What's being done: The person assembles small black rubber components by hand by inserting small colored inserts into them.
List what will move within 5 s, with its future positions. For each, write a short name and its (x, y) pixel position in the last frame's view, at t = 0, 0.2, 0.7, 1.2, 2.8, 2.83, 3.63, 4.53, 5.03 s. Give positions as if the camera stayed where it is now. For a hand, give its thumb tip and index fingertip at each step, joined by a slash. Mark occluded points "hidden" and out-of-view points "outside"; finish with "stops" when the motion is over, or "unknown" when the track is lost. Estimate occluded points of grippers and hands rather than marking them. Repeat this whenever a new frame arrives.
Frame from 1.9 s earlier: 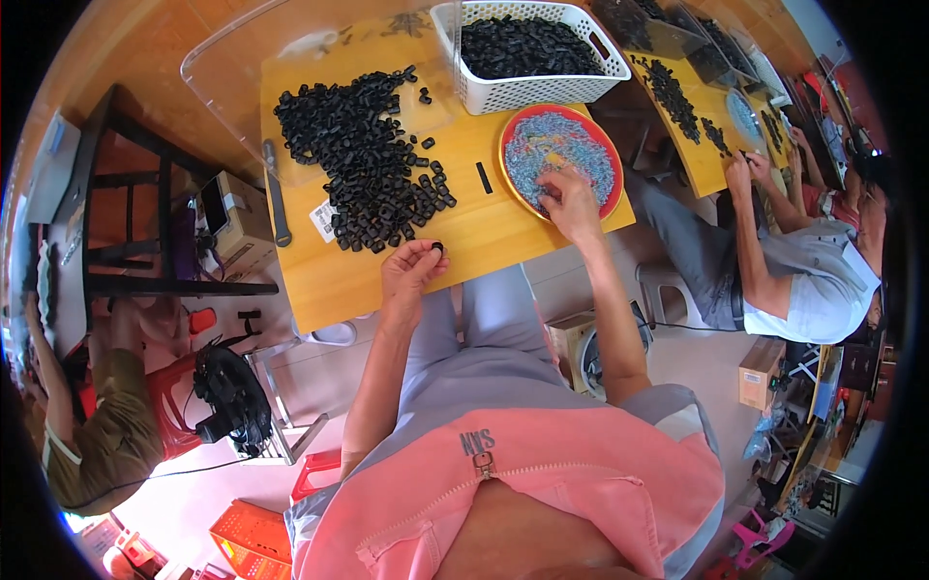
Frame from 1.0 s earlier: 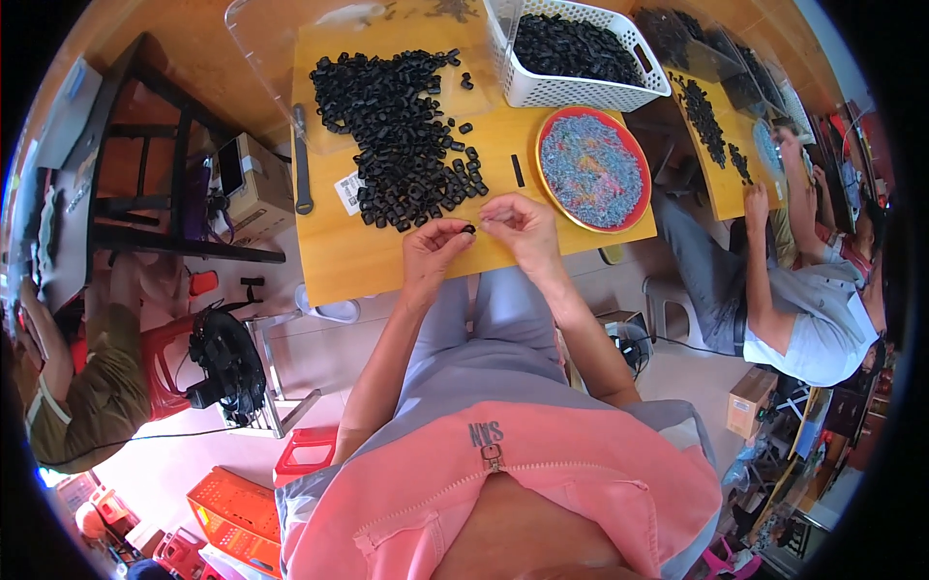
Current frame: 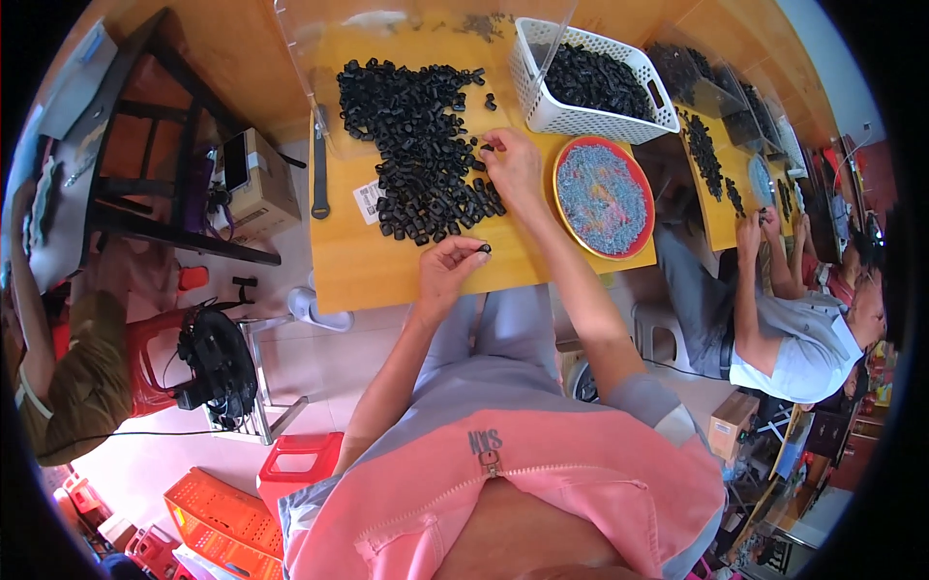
small black rubber shell: (485, 248) (487, 251) (481, 248) (484, 252) (492, 251) (493, 249) (581, 134) hidden hidden
small black rubber piece: (486, 146) (471, 141) (501, 207) (491, 248) hidden hidden hidden hidden hidden
left hand: (483, 256)/(482, 247) (484, 259)/(484, 248) (480, 256)/(480, 244) (481, 259)/(483, 247) (485, 249)/(485, 245) (485, 249)/(485, 245) (479, 241)/(476, 236) (479, 244)/(478, 239) (494, 207)/(495, 201)
right hand: (485, 153)/(489, 142) (478, 145)/(478, 135) (509, 209)/(502, 199) (498, 251)/(495, 242) (492, 258)/(497, 241) (493, 259)/(498, 242) (579, 142)/(588, 123) (595, 205)/(597, 196) (603, 207)/(602, 198)

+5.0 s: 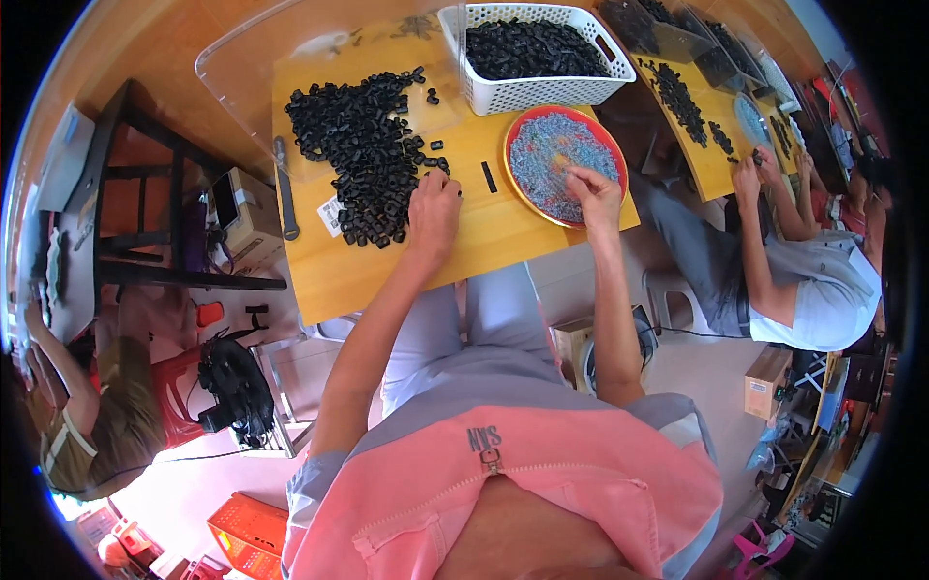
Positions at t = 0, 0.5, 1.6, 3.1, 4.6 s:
small black rubber shell: (459, 191) (456, 205) (466, 238) (449, 239) (458, 247)
tiny blue insert: (566, 170) (566, 166) (468, 230) hidden hidden
left hand: (456, 198)/(456, 192) (451, 202)/(453, 199) (458, 240)/(463, 234) (441, 242)/(446, 234) (450, 248)/(453, 239)
right hand: (570, 177)/(568, 168) (570, 171)/(570, 163) (476, 232)/(474, 225) (430, 151)/(424, 147) (468, 243)/(467, 233)

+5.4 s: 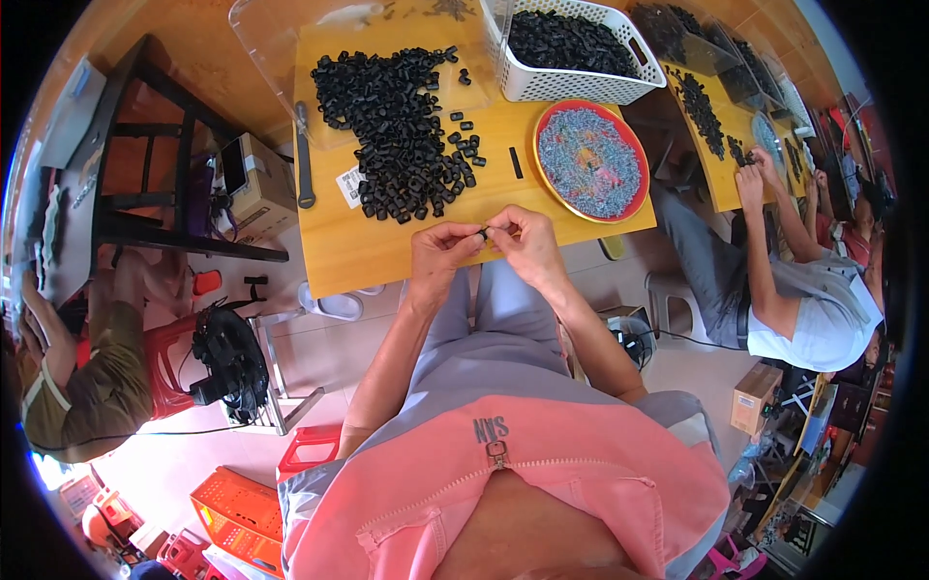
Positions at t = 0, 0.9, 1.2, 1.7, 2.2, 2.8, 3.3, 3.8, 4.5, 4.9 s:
small black rubber shell: (483, 233) (491, 218) (491, 221) (549, 120) hidden hidden hidden hidden hidden hidden
small black rubber shell: hidden hidden hidden hidden hidden hidden (469, 170) (473, 213) (475, 210) (482, 213)
tiny blue insert: hidden hidden hidden hidden hidden hidden hidden (592, 155) (584, 152) (495, 205)
left hand: (479, 239)/(479, 229) (486, 220)/(485, 215) (482, 220)/(484, 215) (476, 217)/(478, 216) (481, 221)/(481, 218) (474, 196)/(472, 188) (465, 179)/(468, 167) (467, 218)/(470, 206) (469, 215)/(471, 201) (475, 218)/(479, 205)
right hand: (489, 231)/(490, 229) (490, 232)/(494, 212) (493, 232)/(495, 214) (542, 130)/(548, 109) (577, 120)/(581, 105) (588, 167)/(586, 158) (595, 163)/(598, 150) (593, 161)/(597, 150) (587, 156)/(587, 154) (511, 203)/(508, 200)

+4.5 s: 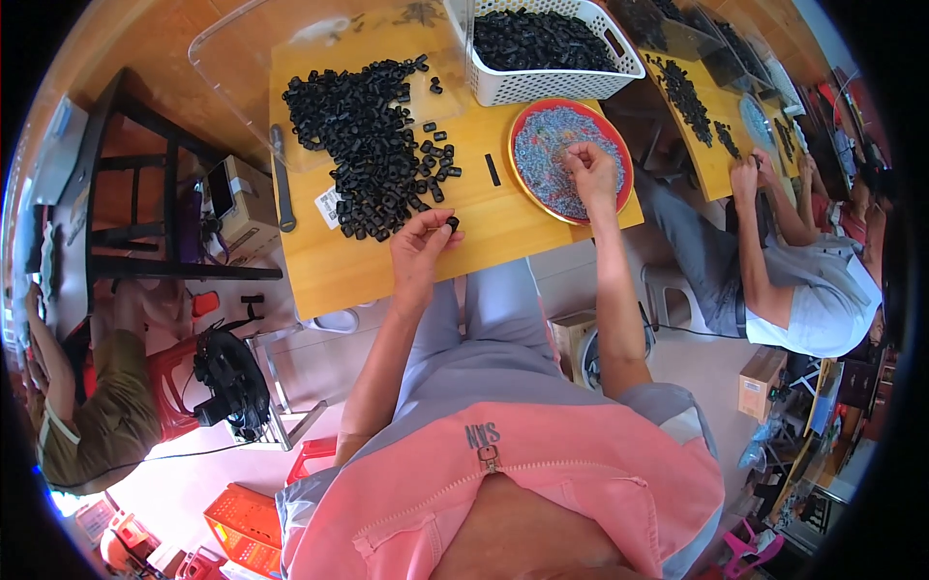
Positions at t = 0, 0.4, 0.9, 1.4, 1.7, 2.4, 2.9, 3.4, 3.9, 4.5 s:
small black rubber shell: (453, 222) (460, 225) (460, 236) (434, 234) (436, 234) (433, 233) (449, 237) (453, 240) (456, 236) (466, 241)
small black rubber piece: hidden hidden hidden hidden (419, 142) (459, 213) (459, 230) (458, 235) (464, 231) hidden
tiny blue insert: (565, 152) (473, 216) (464, 233) hidden hidden hidden hidden hidden hidden hidden
left hand: (447, 228)/(449, 213) (454, 230)/(456, 217) (457, 242)/(459, 231) (430, 240)/(429, 230) (432, 239)/(432, 231) (430, 238)/(429, 227) (445, 243)/(443, 231) (448, 246)/(446, 233) (450, 242)/(449, 230) (460, 248)/(461, 238)
right hand: (568, 156)/(568, 154) (488, 213)/(486, 210) (469, 238)/(474, 235) (438, 157)/(433, 154) (426, 144)/(417, 141) (464, 214)/(454, 202) (466, 234)/(459, 220) (466, 237)/(463, 230) (470, 236)/(468, 227) (474, 237)/(474, 237)

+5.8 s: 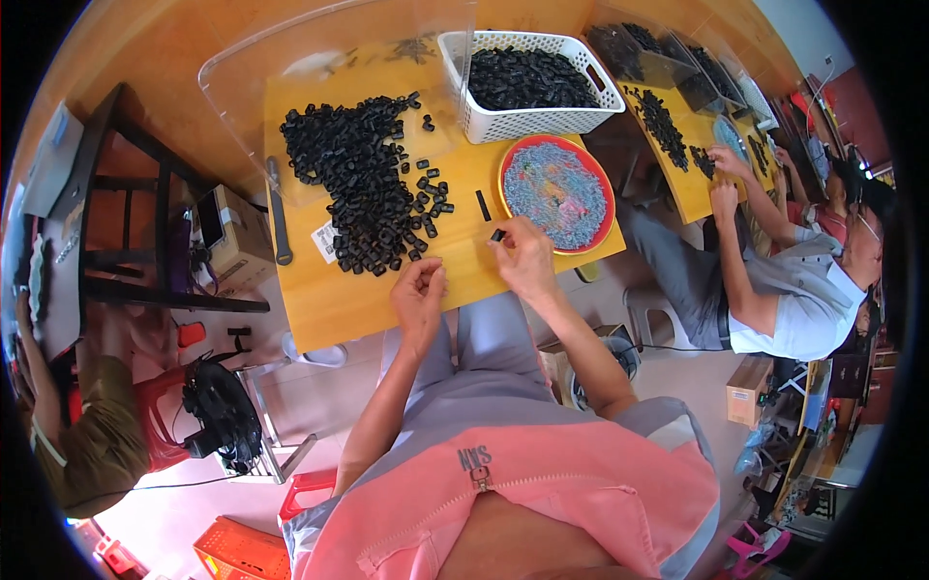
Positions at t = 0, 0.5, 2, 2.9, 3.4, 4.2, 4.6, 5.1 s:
small black rubber shell: hidden hidden hidden (464, 259) (467, 267) (437, 285) (437, 284) (441, 272)
small black rubber piece: hidden hidden hidden hidden hidden hidden (419, 177) (455, 254)
tiny blue insert: hidden hidden (560, 190) (471, 256) hidden hidden hidden hidden
left hand: (441, 270)/(440, 264) (448, 274)/(448, 269) (447, 214)/(450, 204) (454, 257)/(452, 250) (461, 268)/(459, 259) (428, 287)/(427, 278) (428, 286)/(427, 279) (434, 276)/(434, 265)
right hand: (493, 244)/(501, 227) (550, 55)/(554, 35) (569, 198)/(562, 193) (485, 260)/(478, 255) (480, 266)/(478, 258) (410, 178)/(410, 172) (422, 182)/(418, 175) (461, 256)/(452, 248)

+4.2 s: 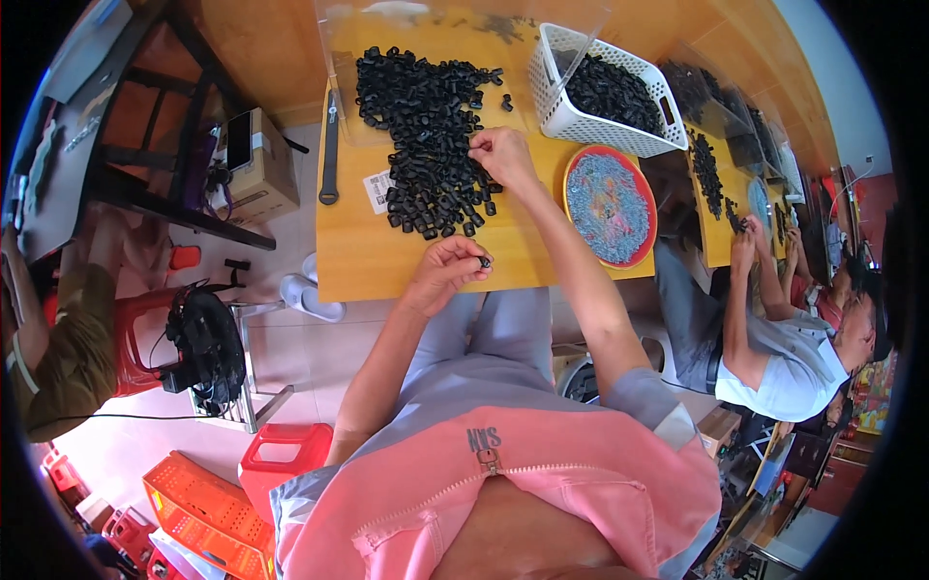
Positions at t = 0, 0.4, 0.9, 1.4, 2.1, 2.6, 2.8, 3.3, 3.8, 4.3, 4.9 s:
small black rubber shell: (485, 262) (485, 262) (492, 250) (504, 253) (510, 254) (510, 242) (513, 243) (512, 244) (638, 112) hidden hidden
small black rubber piece: hidden (484, 151) (514, 237) (513, 250) hidden hidden hidden hidden hidden hidden hidden
left hand: (476, 262)/(477, 253) (476, 262)/(476, 254) (485, 253)/(486, 242) (496, 255)/(497, 244) (505, 258)/(505, 252) (505, 247)/(504, 240) (502, 244)/(504, 239) (501, 244)/(501, 242) (501, 254)/(500, 250) (502, 257)/(501, 252) (486, 225)/(487, 218)
right hand: (474, 149)/(476, 143) (486, 156)/(484, 148) (520, 240)/(512, 230) (519, 255)/(518, 246) (518, 254)/(522, 252) (505, 256)/(517, 239) (509, 253)/(520, 237) (513, 251)/(521, 234) (632, 118)/(644, 103) (607, 200)/(609, 194) (595, 205)/(596, 200)

